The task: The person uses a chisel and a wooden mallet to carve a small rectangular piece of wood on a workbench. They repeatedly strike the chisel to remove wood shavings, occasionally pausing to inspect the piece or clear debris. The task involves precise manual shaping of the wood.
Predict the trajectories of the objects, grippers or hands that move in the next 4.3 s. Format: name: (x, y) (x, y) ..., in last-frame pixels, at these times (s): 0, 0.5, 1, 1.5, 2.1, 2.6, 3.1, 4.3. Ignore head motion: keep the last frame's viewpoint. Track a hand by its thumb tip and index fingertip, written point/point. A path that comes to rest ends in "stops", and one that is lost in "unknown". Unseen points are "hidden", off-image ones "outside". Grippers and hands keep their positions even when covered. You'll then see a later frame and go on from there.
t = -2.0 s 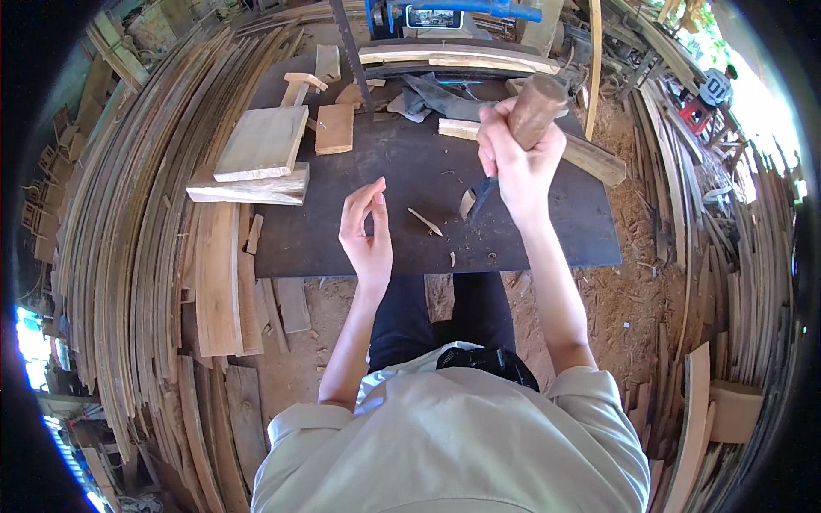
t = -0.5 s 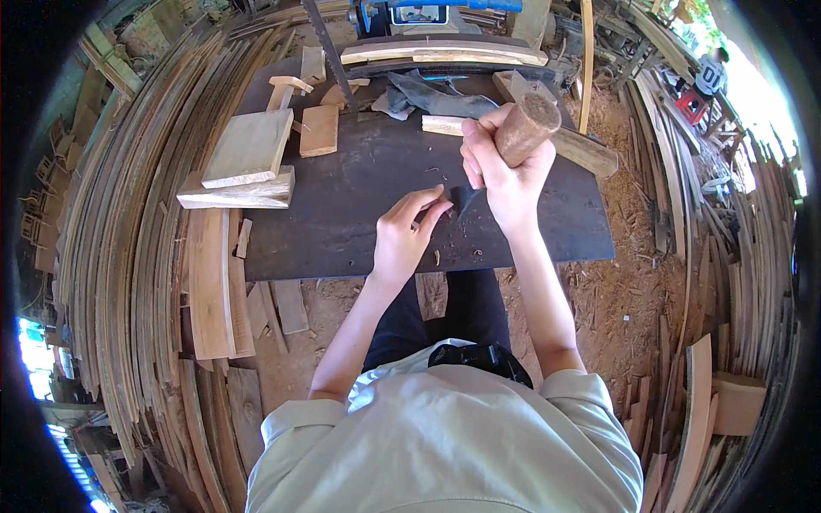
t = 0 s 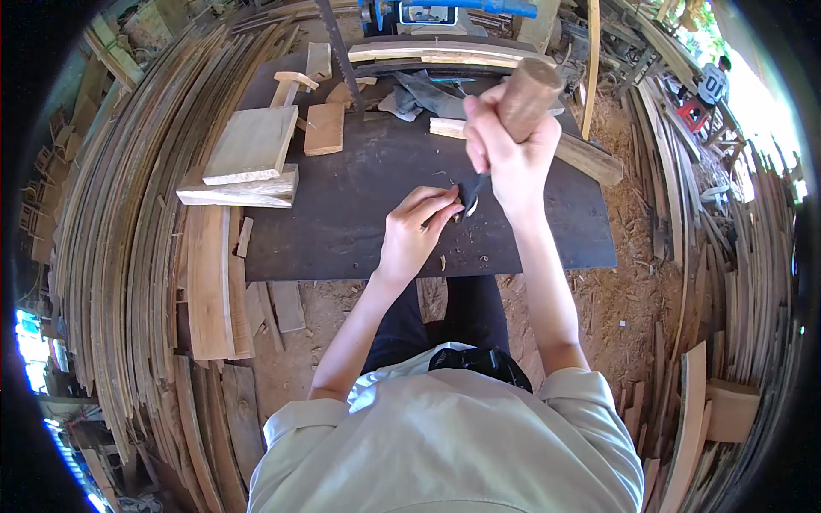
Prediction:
wood-handled chisel: (508, 131) (497, 131) (522, 152) (502, 144) (498, 138) (495, 144) (499, 145) (526, 156)
small rectangular wood piece: (458, 205) (429, 203) (447, 215) (445, 215) (440, 215) (436, 215) (434, 215) (460, 218)
left hand: (458, 210)/(455, 196) (420, 198)/(416, 179) (441, 217)/(440, 207) (441, 213)/(440, 202) (441, 214)/(441, 204) (443, 211)/(443, 202) (446, 213)/(444, 204) (461, 222)/(459, 208)
right hand: (463, 108)/(473, 115) (462, 102)/(474, 110) (486, 113)/(496, 121) (464, 111)/(472, 124) (463, 105)/(468, 122) (464, 109)/(471, 116) (467, 113)/(476, 121) (491, 129)/(505, 136)

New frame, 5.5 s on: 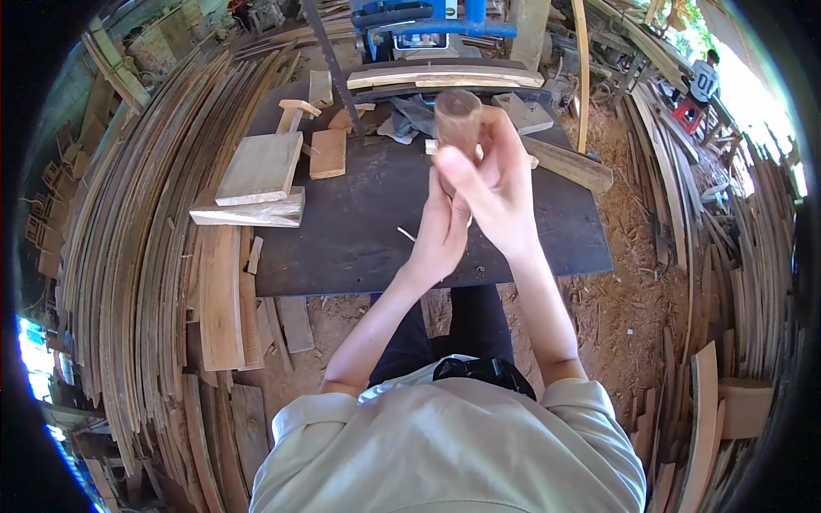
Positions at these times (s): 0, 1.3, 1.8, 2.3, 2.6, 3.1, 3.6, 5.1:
wood-handled chisel: (457, 144) (374, 179) (356, 192) (362, 188) (358, 194) (373, 188) (377, 182) (352, 188)
small rectangular wood piece: hidden (452, 242) (434, 258) (432, 253) (433, 258) (435, 261) hidden (424, 252)
left hand: (467, 193)/(457, 156) (375, 173)/(400, 178) (363, 186)/(385, 183) (370, 175)/(388, 179) (364, 181)/(384, 185) (385, 184)/(403, 187) (396, 186)/(408, 188) (376, 181)/(391, 198)
right hand: (443, 149)/(462, 127) (464, 225)/(467, 217) (440, 247)/(442, 240) (433, 249)/(439, 246) (438, 259)/(441, 252) (435, 266)/(438, 257) (439, 260)/(433, 249) (431, 260)/(423, 253)

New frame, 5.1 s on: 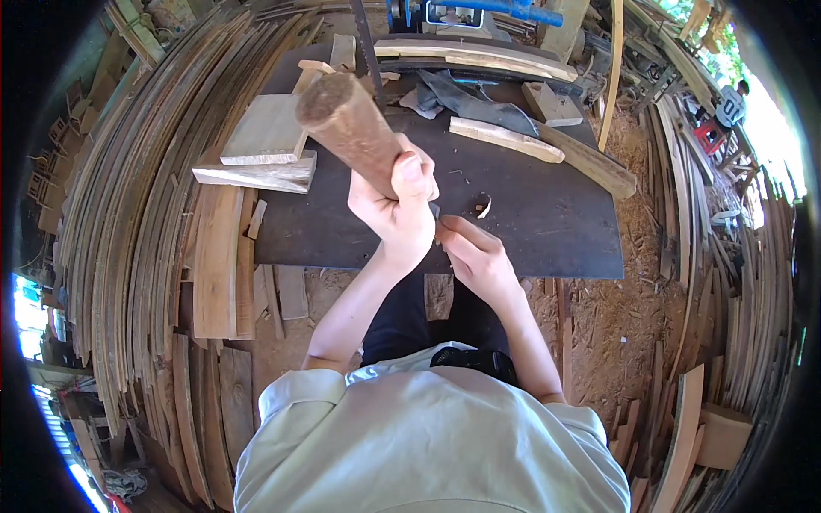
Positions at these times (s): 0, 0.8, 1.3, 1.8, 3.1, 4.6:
wood-handled chisel: (375, 156) (395, 155) (419, 145) (365, 154) (419, 152) (456, 146)
long wooden stick mallet: (584, 158) (584, 158) (584, 158) (584, 158) (584, 158) (634, 113)
left hand: (403, 152)/(415, 173) (402, 148)/(408, 160) (447, 149)/(432, 139) (388, 147)/(404, 161) (445, 152)/(439, 153) (484, 155)/(465, 144)
right hand: (445, 243)/(439, 235) (444, 242)/(438, 232) (447, 239)/(440, 227) (461, 224)/(458, 218) (449, 237)/(449, 226) (673, 224)/(700, 198)

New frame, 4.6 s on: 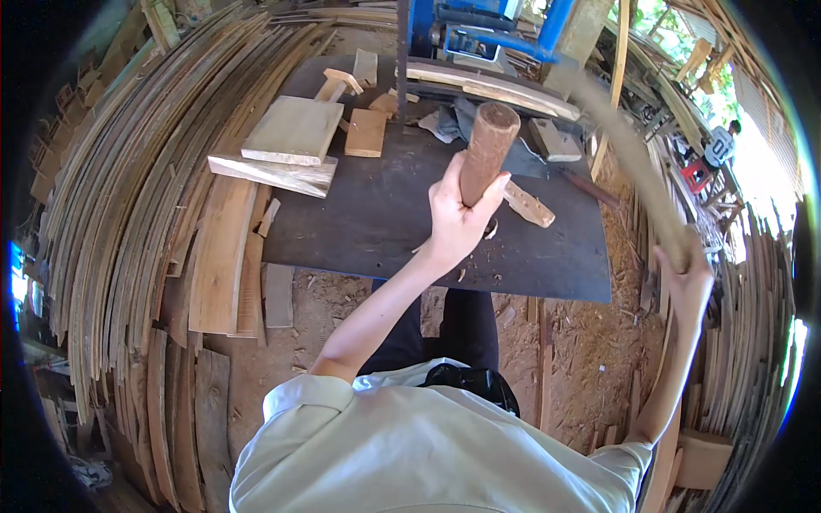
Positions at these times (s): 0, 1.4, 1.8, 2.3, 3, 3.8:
wood-handled chisel: (480, 169) (469, 169) (478, 168) (477, 164) (430, 167) (325, 211)
long wooden stick mallet: (631, 154) (574, 125) (595, 125) (697, 144) (571, 165) (533, 182)
left hand: (504, 180)/(488, 168) (493, 176)/(482, 169) (505, 180)/(490, 174) (500, 172)/(489, 163) (448, 155)/(450, 162) (276, 198)/(308, 189)
right hand: (659, 252)/(684, 229) (690, 236)/(708, 191) (700, 216)/(723, 174) (715, 214)/(737, 167) (607, 248)/(635, 212) (562, 231)/(585, 208)

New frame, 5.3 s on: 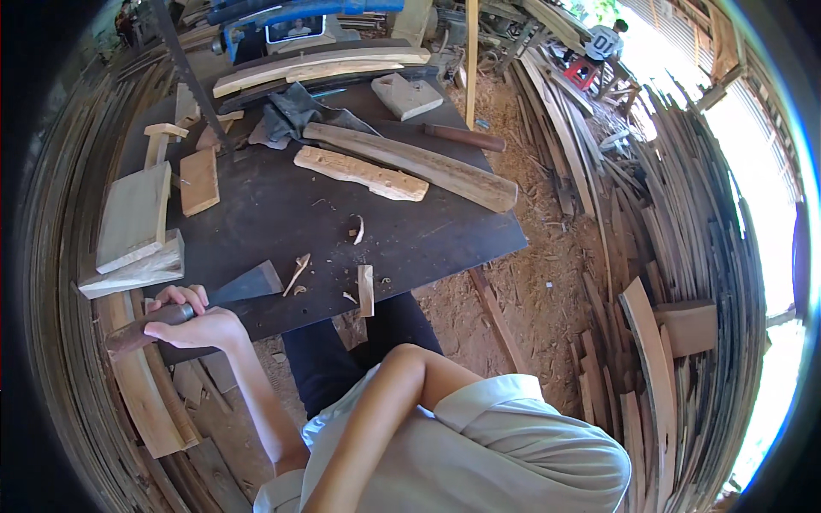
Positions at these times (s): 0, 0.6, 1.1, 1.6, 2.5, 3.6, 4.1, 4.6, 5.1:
wood-handled chisel: (192, 308) (187, 307) (189, 310) (185, 307) (199, 266) (190, 240) (200, 223) (202, 210) (211, 202)
small rectangular wood piece: (366, 290) (366, 290) (365, 288) (364, 285) (315, 283) (328, 278) stops
left hand: (143, 331)/(156, 297) (139, 328)/(157, 296) (142, 332)/(162, 295) (135, 332)/(159, 292) (182, 273)/(220, 237) (188, 227)/(223, 220) (197, 210)/(228, 214) (205, 195)/(225, 197) (217, 181)/(229, 182)
right hand: outside (348, 443)/(327, 425) (356, 318)/(376, 301) (380, 289)/(377, 272) (330, 279)/(309, 264) (336, 276)/(331, 268) (335, 281)/(330, 273) (335, 280)/(328, 273) (334, 278)/(334, 268)

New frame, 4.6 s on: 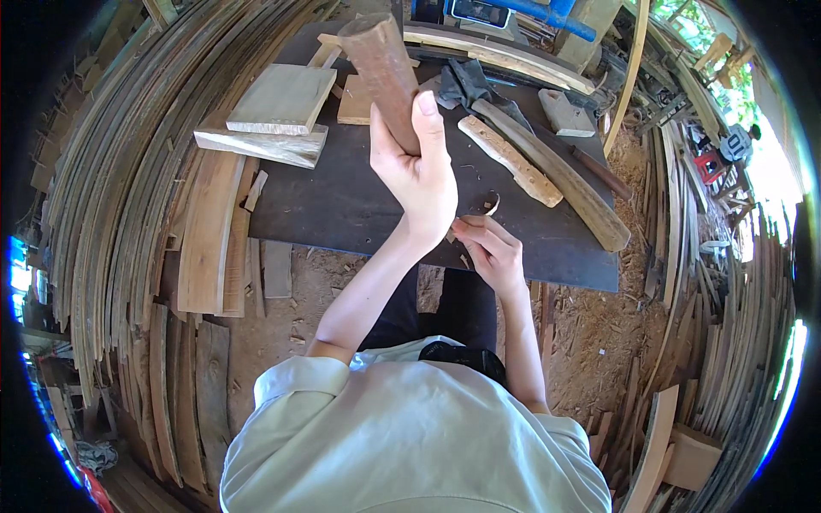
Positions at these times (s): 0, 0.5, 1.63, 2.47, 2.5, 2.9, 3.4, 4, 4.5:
wood-handled chisel: (400, 109) (413, 108) (437, 112) (435, 118) (435, 118) (430, 118) (443, 130) (416, 132) (422, 133)
left hand: (418, 97)/(420, 112) (435, 93)/(431, 102) (458, 108)/(448, 112) (464, 114)/(452, 119) (464, 114)/(452, 118) (459, 117)/(444, 117) (466, 133)/(447, 123) (452, 132)/(438, 128) (444, 133)/(436, 135)

